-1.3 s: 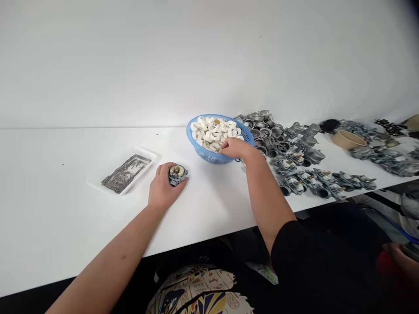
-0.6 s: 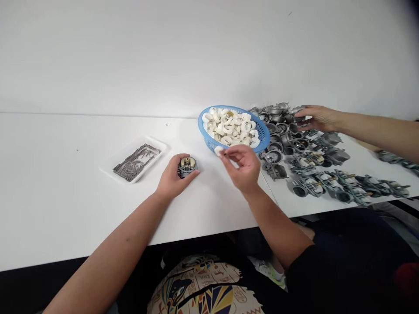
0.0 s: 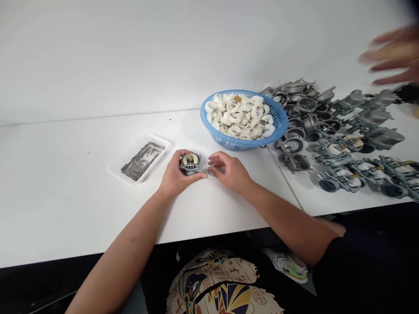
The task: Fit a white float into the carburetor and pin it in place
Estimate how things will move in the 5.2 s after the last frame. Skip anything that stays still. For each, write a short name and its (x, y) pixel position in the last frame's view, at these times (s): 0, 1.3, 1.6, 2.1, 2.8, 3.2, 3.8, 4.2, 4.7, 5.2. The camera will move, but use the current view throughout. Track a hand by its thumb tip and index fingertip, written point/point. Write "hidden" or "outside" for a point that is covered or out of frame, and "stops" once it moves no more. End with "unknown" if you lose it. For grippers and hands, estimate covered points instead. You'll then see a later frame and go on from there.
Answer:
white plastic float: (209, 165) (219, 168) (213, 165) (209, 167) (268, 118) hidden hidden hidden hidden hidden
white plastic float: hidden hidden hidden hidden hidden hidden (239, 126) (216, 153) (199, 164) (198, 166)
left hand: (206, 176)/(191, 155) (204, 174)/(191, 155) (204, 176)/(191, 155) (205, 184)/(197, 158) (206, 180)/(197, 159) (207, 179)/(199, 160) (207, 180)/(199, 159) (207, 187)/(199, 160) (205, 185)/(195, 159) (205, 184)/(194, 159)
right hand: (209, 169)/(208, 161) (215, 174)/(216, 164) (214, 175)/(211, 157) (212, 174)/(208, 164) (262, 121)/(262, 115) (237, 129)/(233, 117) (238, 129)/(238, 129) (212, 154)/(219, 163) (197, 159)/(211, 160) (195, 161)/(209, 164)

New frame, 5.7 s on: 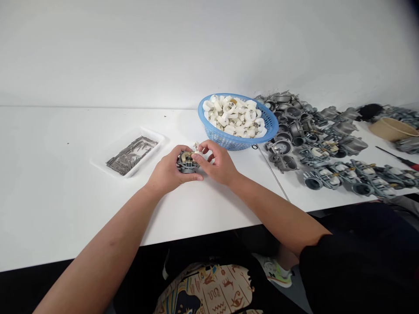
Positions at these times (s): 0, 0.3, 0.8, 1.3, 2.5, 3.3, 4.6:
left hand: (203, 177)/(192, 154) (203, 178)/(193, 155) (203, 175)/(192, 153) (203, 174)/(189, 154) (203, 175)/(188, 155) (130, 145)/(122, 134) (126, 140)/(120, 133)
right hand: (194, 156)/(201, 155) (194, 161)/(194, 139) (195, 163)/(188, 149) (195, 162)/(188, 148) (212, 145)/(215, 129) (198, 169)/(197, 135) (201, 175)/(195, 143)

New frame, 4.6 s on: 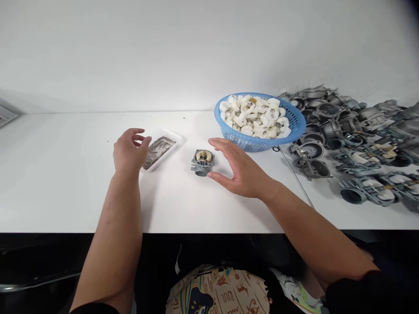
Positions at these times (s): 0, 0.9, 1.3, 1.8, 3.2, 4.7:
thin metal pin: hidden hidden (150, 146) (161, 138) (211, 162) (209, 161)
left hand: (148, 139)/(144, 133) (153, 159)/(149, 161) (151, 146)/(149, 147) (165, 140)/(162, 135) (204, 165)/(203, 151) (206, 162)/(202, 149)
right hand: (211, 174)/(206, 143) (210, 178)/(202, 150) (211, 177)/(201, 152) (212, 172)/(203, 155) (215, 159)/(214, 162) (211, 162)/(212, 164)

